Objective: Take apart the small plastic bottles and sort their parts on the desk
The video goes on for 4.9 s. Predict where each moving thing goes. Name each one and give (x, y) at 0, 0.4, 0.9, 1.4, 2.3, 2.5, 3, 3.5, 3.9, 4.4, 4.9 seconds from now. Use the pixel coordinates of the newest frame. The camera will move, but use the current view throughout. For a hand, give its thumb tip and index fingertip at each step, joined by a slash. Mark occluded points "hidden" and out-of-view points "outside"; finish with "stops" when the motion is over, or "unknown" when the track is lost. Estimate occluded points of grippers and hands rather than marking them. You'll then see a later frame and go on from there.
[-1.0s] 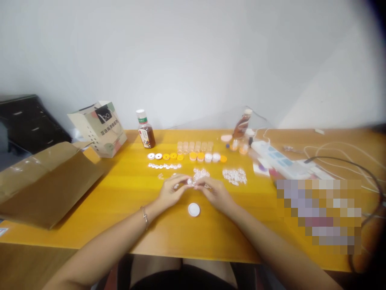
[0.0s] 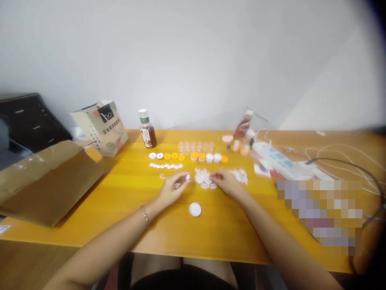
white pump head: (188, 177) (191, 182) (195, 184) (197, 186) (192, 184) (192, 185) (194, 187) (188, 183) (189, 181) (190, 184) (191, 185)
left hand: (188, 182)/(189, 175) (191, 184)/(196, 179) (194, 186)/(192, 188) (195, 185)/(195, 193) (192, 183)/(191, 193) (193, 185)/(191, 194) (194, 185)/(190, 194) (189, 182)/(187, 191) (188, 180)/(187, 189) (190, 183)/(190, 191) (191, 184)/(191, 193)
right hand: (211, 178)/(210, 179) (207, 174)/(207, 179) (198, 185)/(196, 186) (201, 181)/(203, 187) (199, 189)/(196, 188) (201, 189)/(198, 190) (204, 189)/(197, 192) (217, 176)/(213, 178) (214, 172)/(213, 176) (218, 182)/(217, 184) (217, 181)/(214, 182)

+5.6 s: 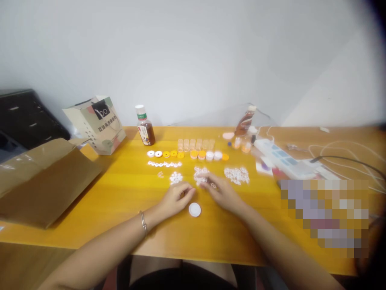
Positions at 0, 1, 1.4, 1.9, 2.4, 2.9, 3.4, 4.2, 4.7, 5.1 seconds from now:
white round bottle base: (195, 209) (195, 209) (195, 207) (195, 202) (232, 155) (225, 154) stops
left hand: (194, 189)/(192, 196) (193, 222)/(198, 202) (192, 216)/(196, 204) (192, 214)/(194, 202) (191, 214)/(195, 202) (191, 214)/(195, 202) (192, 215)/(199, 203) (194, 204)/(195, 205) (193, 202)/(193, 202) (176, 176)/(175, 176)
right hand: (203, 182)/(199, 178) (246, 173)/(249, 172) (211, 189)/(218, 185) (197, 209)/(198, 203) (231, 158)/(232, 154) (226, 158)/(227, 152) (206, 195)/(210, 193) (195, 211)/(198, 203) stops

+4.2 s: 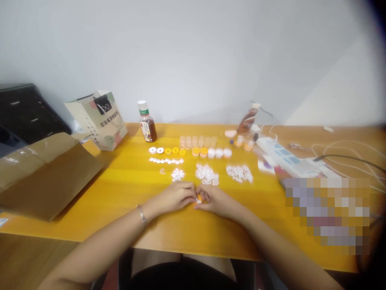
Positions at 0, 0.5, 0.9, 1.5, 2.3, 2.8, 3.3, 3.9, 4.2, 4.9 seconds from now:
left hand: (196, 200)/(197, 201) (195, 198)/(194, 198) (177, 172)/(177, 173) (178, 172)/(180, 173) (198, 199)/(198, 197) (198, 198)/(198, 198) (178, 172)/(174, 175) (193, 197)/(193, 196) stops

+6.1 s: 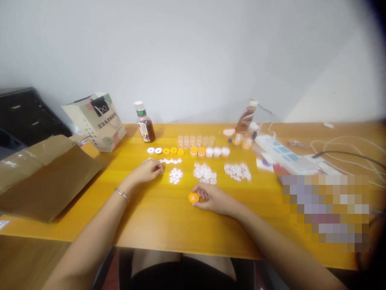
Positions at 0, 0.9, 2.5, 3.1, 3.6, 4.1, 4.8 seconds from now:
orange bottle collar: (194, 197) (199, 191) hidden (179, 150) stops
small orange plastic bottle: (238, 139) (238, 139) (238, 139) hidden hidden hidden (198, 201)
small orange plastic bottle: (247, 143) (247, 143) (247, 143) hidden hidden (248, 157) (247, 155)
small white washer: hidden (194, 199) (194, 199) hidden hidden (148, 159) (152, 160)
left hand: (160, 170)/(162, 172) (191, 195)/(197, 193) (183, 157)/(184, 157) (197, 201)/(200, 199) (193, 201)/(197, 205) (148, 159)/(148, 157) (156, 162)/(158, 159)
right hand: (196, 204)/(194, 197) (193, 198)/(196, 191) (297, 152)/(294, 152) unknown

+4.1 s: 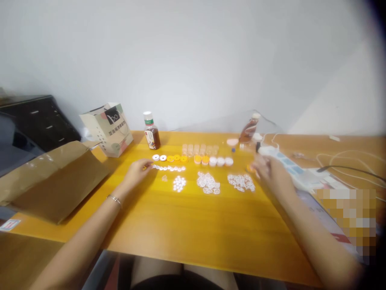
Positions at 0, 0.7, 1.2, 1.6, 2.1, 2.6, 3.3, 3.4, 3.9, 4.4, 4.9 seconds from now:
clear plastic cap: hidden (201, 209) (201, 203) (200, 206) (199, 207) (199, 207) (199, 208) (198, 207) (199, 207) (198, 208) (221, 148)
left hand: (153, 166)/(153, 164) (161, 169)/(163, 166) (204, 218)/(195, 208) (200, 216)/(194, 209) (198, 218)/(194, 210) stops
right hand: (253, 164)/(258, 158) (193, 216)/(196, 203) (194, 210)/(201, 206) (194, 210)/(201, 208) (199, 213)/(195, 208) (199, 212)/(195, 207) (198, 209)/(197, 208) (197, 211)/(197, 207) (196, 213)/(199, 206) (197, 212)/(198, 208) (221, 146)/(225, 145)

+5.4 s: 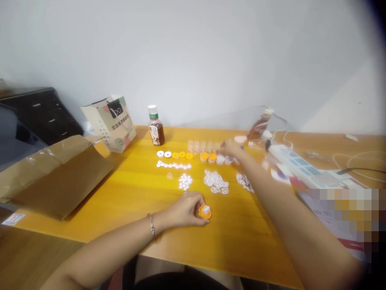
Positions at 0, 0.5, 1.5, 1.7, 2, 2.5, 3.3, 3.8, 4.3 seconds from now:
white pump head: (207, 209) (207, 209) (212, 209) (213, 208) (218, 188) (209, 184) (209, 189) stops
left hand: (207, 222)/(202, 209) (209, 222)/(202, 209) (213, 222)/(212, 210) (213, 221)/(209, 212) (206, 223)/(211, 212) (201, 187)/(208, 179) (209, 193)/(213, 187) (204, 193)/(211, 186) (205, 194)/(212, 187)
right hand: (218, 152)/(221, 149) (213, 154)/(215, 155) (215, 209)/(211, 211) (212, 210)/(210, 211) (215, 189)/(216, 192) (210, 188)/(208, 195) (212, 189)/(209, 191) stops

